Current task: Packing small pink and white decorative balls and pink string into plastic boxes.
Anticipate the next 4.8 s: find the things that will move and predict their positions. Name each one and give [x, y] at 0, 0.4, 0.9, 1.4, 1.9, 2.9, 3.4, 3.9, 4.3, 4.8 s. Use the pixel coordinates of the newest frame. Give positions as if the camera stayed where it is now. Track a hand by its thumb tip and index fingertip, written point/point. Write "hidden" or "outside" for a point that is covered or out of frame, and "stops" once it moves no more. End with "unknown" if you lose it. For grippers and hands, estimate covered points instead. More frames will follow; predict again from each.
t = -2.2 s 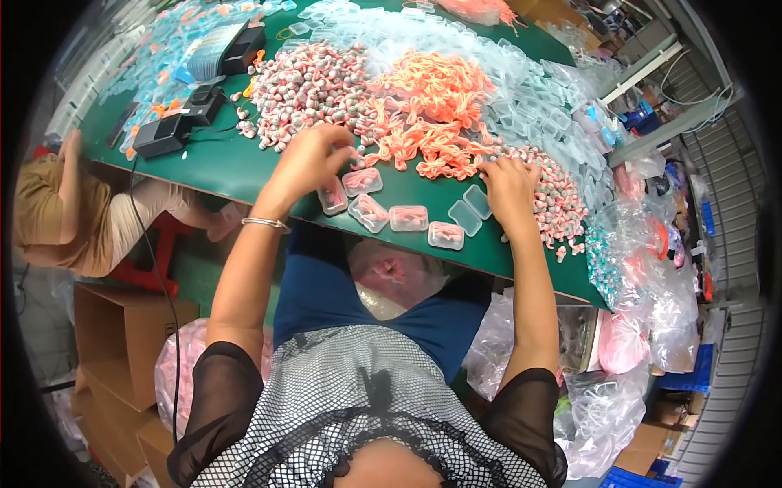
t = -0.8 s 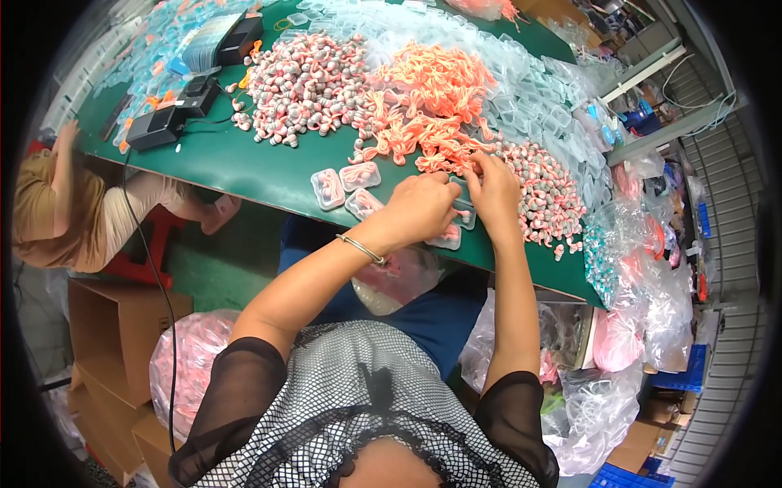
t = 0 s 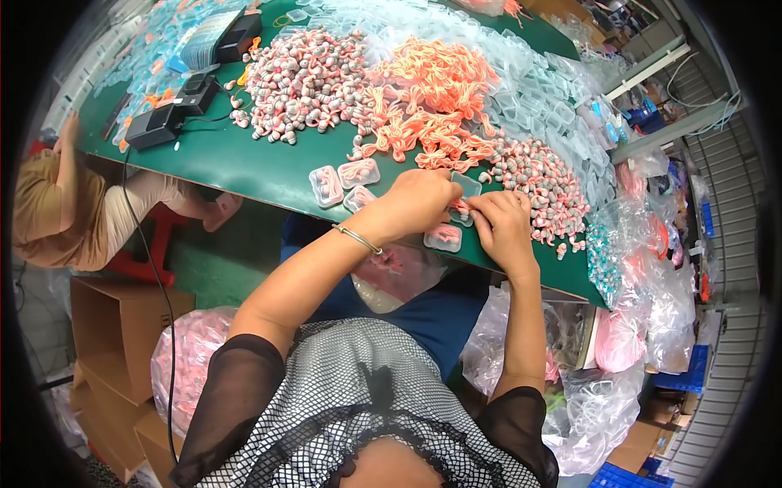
clear plastic box: [462, 205] [465, 206] [466, 206] [469, 203] [470, 204] [467, 203] [466, 199] [475, 194] [482, 196] [474, 211]
left hand: [440, 216]/[453, 197] [445, 216]/[458, 188] [448, 214]/[459, 184] [445, 214]/[454, 188] [448, 217]/[455, 185] [453, 205]/[454, 189] [445, 206]/[456, 184] [458, 200]/[461, 181] [465, 206]/[467, 186] [458, 215]/[461, 202]
right hand: [475, 210]/[474, 204] [478, 191]/[480, 180] [482, 202]/[486, 195] [476, 211]/[487, 184] [476, 208]/[479, 203] [470, 220]/[476, 190] [470, 214]/[474, 187] [478, 210]/[485, 182] [481, 212]/[488, 186] [473, 223]/[483, 204]

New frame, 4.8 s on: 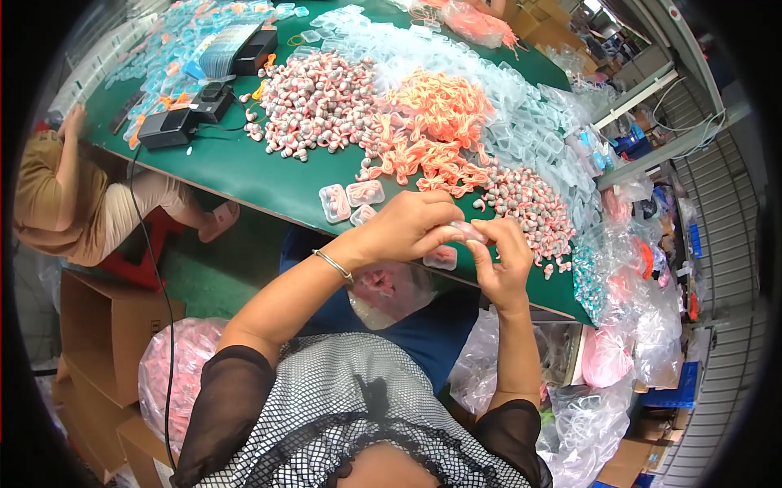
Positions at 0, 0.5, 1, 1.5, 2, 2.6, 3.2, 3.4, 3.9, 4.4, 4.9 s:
clear plastic box: [468, 232] [462, 236] [439, 252] [409, 225] [412, 229] [439, 294] hidden hidden hidden hidden hidden
filled clear plastic box: [364, 193] [369, 193] [373, 194] [380, 204] [386, 203] [364, 286] hidden hidden hidden hidden hidden
filled clear plastic box: [363, 216] [369, 219] [376, 222] [387, 229] [392, 231] [378, 301] hidden hidden hidden hidden hidden
filled clear plastic box: [411, 233] [411, 233] [411, 233] [398, 224] [400, 223] [409, 286] hidden hidden hidden hidden hidden
filled clear plastic box: [440, 257] [440, 257] [440, 259] hidden hidden [426, 290] hidden hidden hidden hidden hidden
left hand: [455, 234]/[457, 222] [416, 226]/[419, 186] [373, 235]/[377, 190] [384, 242]/[389, 208] [385, 239]/[398, 206] [368, 306]/[392, 274] [377, 284]/[384, 269] [375, 278]/[382, 264] [376, 273]/[382, 260] [375, 268]/[379, 254] [387, 312]/[400, 305]
right hand: [468, 241]/[477, 224] [464, 250]/[472, 231] [432, 267]/[445, 247] [404, 247]/[418, 216] [410, 240]/[416, 215] [421, 303]/[424, 272] [384, 275]/[390, 259] [391, 271]/[397, 256] [392, 264]/[399, 252] [406, 262]/[408, 253] [433, 317]/[421, 308]

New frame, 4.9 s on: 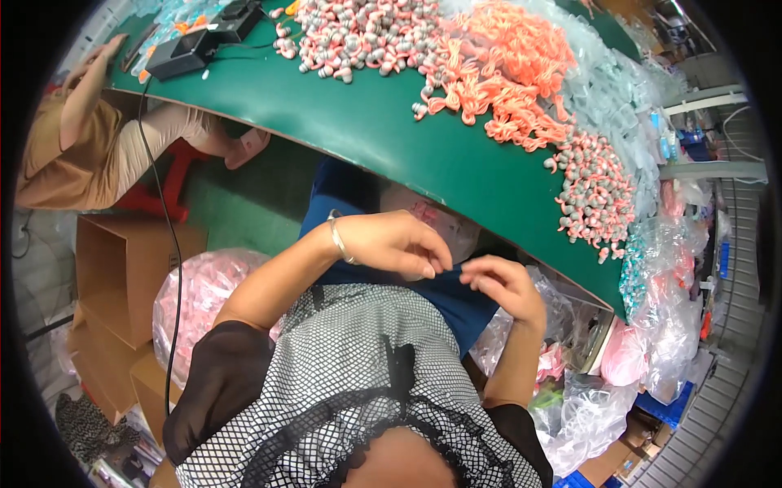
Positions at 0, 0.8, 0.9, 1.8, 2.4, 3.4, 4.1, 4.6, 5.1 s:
pile of empty clear boxes: [605, 98] [605, 98] [605, 98] [570, 75] [573, 104] [578, 117] [578, 117] [578, 117] [581, 106]
left hand: [430, 274]/[445, 266] [427, 121]/[428, 112] [444, 140]/[451, 128] [536, 308]/[534, 305] [532, 318]/[530, 316] [519, 332]/[516, 333] [504, 354]/[504, 356] [521, 336]/[520, 339] [556, 304]/[556, 308]
right hand: [477, 283]/[466, 270] [573, 85]/[574, 76] [592, 82]/[594, 77] [579, 27]/[588, 30] [576, 71]/[569, 62] [619, 68]/[626, 66] [602, 76]/[601, 72] [605, 72]/[613, 71] [581, 82]/[583, 69]

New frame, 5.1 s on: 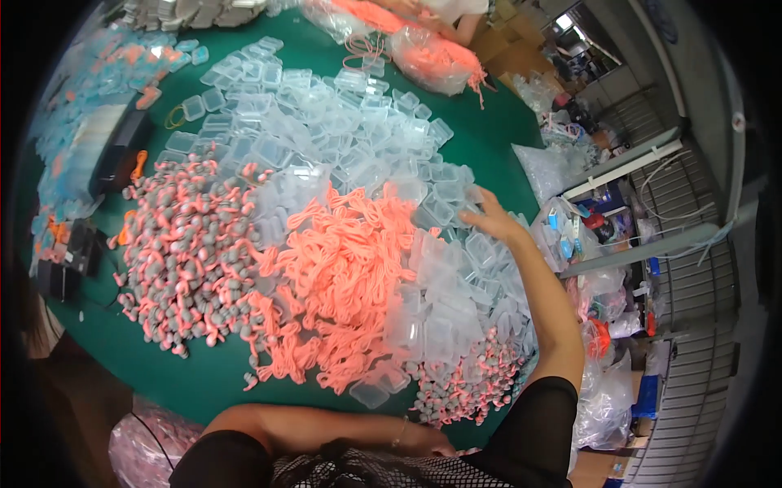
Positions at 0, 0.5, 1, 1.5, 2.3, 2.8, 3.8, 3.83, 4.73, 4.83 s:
pile of empty clear boxes: [446, 281] [437, 326] [407, 372] [381, 378] [392, 357] [393, 385] stops
clear hinged plastic box: [379, 387] [379, 387] [379, 387] [379, 387] [379, 387] [379, 387] [379, 387] [379, 387] [307, 404] [309, 400]
pink and white ball piece: hidden hidden hidden hidden hidden [250, 378] [250, 378] [251, 380] [295, 430] [301, 430]
left hand: [438, 465]/[440, 464] [438, 458]/[442, 459] [433, 457]/[439, 454] [408, 454]/[412, 449] [403, 456]/[409, 450] [389, 470]/[394, 464] [290, 417]/[280, 406] [281, 409]/[273, 398] [294, 426]/[294, 420] [300, 425]/[299, 419]
right hand: [458, 216]/[463, 190] [452, 251]/[440, 230] [423, 285]/[425, 258] [403, 311]/[416, 283] [424, 312]/[443, 281] [392, 424]/[388, 412] [391, 418]/[388, 408] [392, 419]/[390, 409] [364, 437]/[390, 423] [358, 435]/[380, 419]

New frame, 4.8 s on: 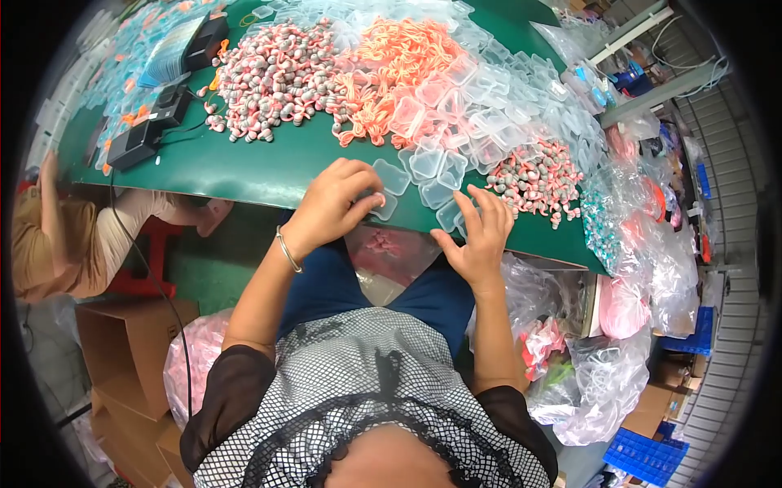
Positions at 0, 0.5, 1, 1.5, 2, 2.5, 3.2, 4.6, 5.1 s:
clear hinged plastic box: [386, 190] [378, 189] [379, 191] [376, 189] [384, 189] [384, 189] [364, 193] [356, 188] [355, 198]
pink string bundle: hidden hidden hidden hidden hidden hidden [362, 125] [353, 193] [348, 195]
pink and white ball piece: [379, 199] [377, 204] [376, 205] [371, 206] [376, 207] [376, 203] [353, 201] hidden hidden
pink and white ball piece: hidden hidden hidden [514, 210] [435, 217] [390, 203] [367, 200] hidden hidden
left hand: [378, 197]/[377, 189] [375, 204]/[369, 196] [375, 206]/[369, 196] [372, 208]/[365, 199] [376, 209]/[369, 200] [376, 219]/[373, 190] [355, 220]/[350, 190] [349, 217]/[340, 188] [349, 212]/[342, 178]
right hand: [438, 226]/[458, 194] [440, 198]/[462, 164] [473, 219]/[501, 192] [509, 217]/[518, 209] [435, 222]/[438, 213] [392, 204]/[396, 195] [364, 134]/[359, 130] [369, 165]/[358, 146] [369, 208]/[356, 186]

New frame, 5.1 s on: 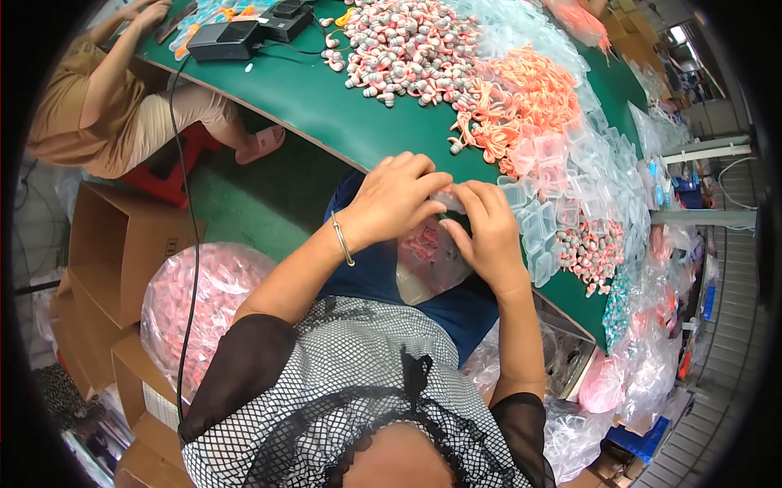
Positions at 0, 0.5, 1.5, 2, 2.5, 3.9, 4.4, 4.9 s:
clear hinged plastic box: hidden hidden [451, 153] [423, 143] [419, 141] [423, 135] stops
pink and white ball piece: hidden hidden [424, 119] [411, 127] [406, 147] [415, 149] stops
pink and white ball piece: hidden hidden hidden hidden [606, 260] [430, 149] stops
left hand: [437, 210]/[446, 176] [439, 202]/[446, 179] [422, 120]/[426, 114] [411, 132]/[409, 123] [405, 148]/[405, 140] [421, 162]/[411, 135] [423, 164]/[412, 137] [425, 167]/[415, 138]
right hand: [458, 214]/[459, 190] [455, 207]/[461, 185] [471, 176]/[471, 164] [453, 161]/[445, 149] [603, 267]/[609, 259] [433, 148]/[438, 141] [453, 132]/[457, 129] [474, 131]/[482, 123]

